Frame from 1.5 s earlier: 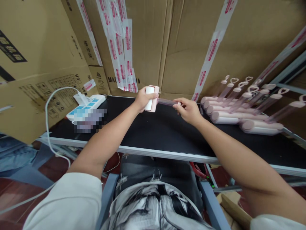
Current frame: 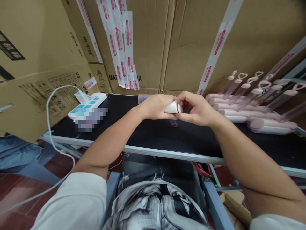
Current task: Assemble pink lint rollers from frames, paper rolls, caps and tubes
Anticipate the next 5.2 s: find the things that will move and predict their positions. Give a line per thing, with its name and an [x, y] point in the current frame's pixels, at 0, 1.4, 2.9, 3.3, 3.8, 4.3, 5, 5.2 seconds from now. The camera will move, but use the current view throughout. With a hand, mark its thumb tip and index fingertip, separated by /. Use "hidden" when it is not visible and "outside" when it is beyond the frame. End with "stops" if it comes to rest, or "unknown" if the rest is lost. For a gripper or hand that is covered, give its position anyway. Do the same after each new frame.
pink lint roller frame: [179, 109] [163, 114] [167, 119] stops
white paper roll: [171, 108] [153, 93] [146, 104] [147, 105] [148, 104] [146, 105] [129, 91] [131, 94]
left hand: [175, 118]/[174, 106] [155, 84]/[155, 83] [152, 108]/[150, 109] [153, 107]/[151, 109] [153, 107]/[152, 109] [151, 111]/[147, 111] [131, 87]/[126, 84] [133, 91]/[128, 85]
right hand: [176, 116]/[179, 107] [171, 104]/[167, 99] [171, 106]/[166, 104] stops

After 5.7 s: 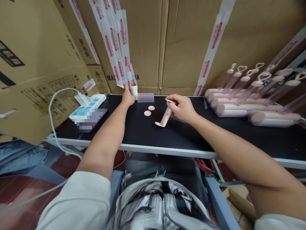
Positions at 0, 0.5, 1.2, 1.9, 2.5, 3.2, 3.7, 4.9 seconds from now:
pink lint roller frame: [165, 117] [166, 117] [167, 117] [168, 116] [168, 116] [165, 101] [162, 89] [156, 99]
translucent purple roller cover: [146, 98] [146, 98] [152, 97] [153, 94] stops
white paper roll: [133, 92] [136, 90] [141, 90] stops
translucent pink handle tube: [179, 119] [179, 120] [180, 119] [181, 119] [181, 119] [175, 105] [171, 94] [185, 89]
right hand: [169, 104]/[165, 103] [169, 104]/[165, 102] [169, 104]/[166, 101] [171, 102]/[167, 100] [171, 103]/[167, 100] [171, 100]/[170, 90] [170, 99]/[167, 94] [182, 95]/[183, 95]

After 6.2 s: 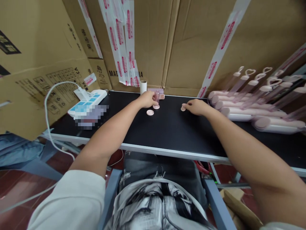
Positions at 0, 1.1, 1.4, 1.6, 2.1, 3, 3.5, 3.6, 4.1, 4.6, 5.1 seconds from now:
pink lint roller frame: [161, 96] [155, 97] [155, 97] [156, 97] [157, 96] stops
translucent pink handle tube: [156, 98] [160, 98] [160, 98] [160, 98] [160, 97] [158, 92] [160, 90] stops
pink heart-loop cap: [184, 108] [151, 107] [153, 107] [152, 103] [151, 98] stops
round pink end cap: [150, 112] [150, 112] [152, 112] [152, 107] [150, 101] stops
round pink end cap: [156, 107] [156, 107] [156, 107] [156, 107] [161, 103] [156, 101] stops
pink lint roller frame with handle tube: [280, 122] [280, 122] [280, 122] [280, 122] [280, 122] [280, 122] [280, 122] [280, 122] [280, 122] [281, 122] [198, 110]
translucent purple roller cover: [279, 128] [279, 128] [279, 128] [279, 128] [279, 128] [279, 128] [279, 128] [279, 128] [279, 128] [277, 128] [192, 117]
pink heart-loop cap: outside outside outside outside outside outside outside outside outside outside [256, 66]
left hand: [157, 105]/[156, 101] [150, 112]/[150, 109] [153, 113]/[151, 111] [152, 108]/[150, 106] [151, 103]/[149, 100] [152, 102]/[149, 100] [152, 102]/[148, 93] [151, 103]/[148, 96] [172, 119]/[167, 115] [165, 122]/[159, 121] [195, 128]/[192, 100]
right hand: [182, 105]/[186, 109] [166, 93]/[164, 96] [162, 98]/[162, 97] [162, 97]/[160, 95] [163, 101]/[162, 97] [159, 103]/[161, 98] [164, 98]/[166, 90] [173, 93]/[175, 87] [253, 99]/[270, 91] [286, 120]/[296, 121] [210, 92]/[206, 101]

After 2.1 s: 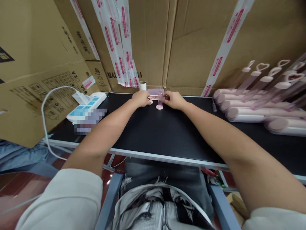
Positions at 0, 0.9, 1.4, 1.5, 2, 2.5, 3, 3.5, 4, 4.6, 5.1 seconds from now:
pink lint roller frame with handle tube: [288, 123] [288, 123] [288, 123] [288, 123] [288, 123] [303, 124] [201, 115] [219, 75] [212, 85] [177, 93] [163, 92]
translucent purple roller cover: [287, 130] [287, 130] [287, 130] [287, 130] [287, 130] [297, 131] [194, 122] [187, 83] [178, 93] stops
white paper roll: hidden hidden hidden hidden hidden hidden [195, 121] [210, 87] [208, 93] [167, 95] [154, 94]
pink heart-loop cap: hidden hidden hidden hidden hidden outside [285, 64] hidden outside [229, 91] [206, 99]
left hand: [151, 104]/[149, 101] [152, 103]/[149, 101] [152, 104]/[148, 94] [151, 105]/[147, 98] [173, 123]/[168, 118] [165, 126]/[159, 124] [197, 133]/[194, 102] [186, 95]/[184, 76] [178, 98]/[181, 91] [183, 97]/[175, 93] [171, 94]/[163, 92]
right hand: [164, 101]/[162, 98] [159, 104]/[162, 98] [164, 99]/[166, 90] [174, 93]/[176, 87] [266, 97]/[287, 87] outside [214, 94]/[210, 103] [240, 62]/[229, 77] [231, 69]/[225, 82] [217, 76]/[197, 94] [202, 92]/[195, 93]

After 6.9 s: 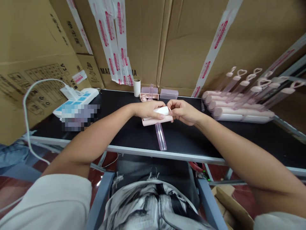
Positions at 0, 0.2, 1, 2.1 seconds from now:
white paper roll: [161, 112] [161, 111] [157, 100] [159, 101]
round pink end cap: [169, 111] [170, 110] [163, 100] [171, 100]
left hand: [165, 121]/[165, 113] [164, 120]/[167, 111] [161, 108]/[162, 96] [163, 109]/[160, 100]
right hand: [167, 116]/[170, 110] [168, 115]/[171, 109] [166, 109]/[165, 103] [171, 102]/[170, 98]

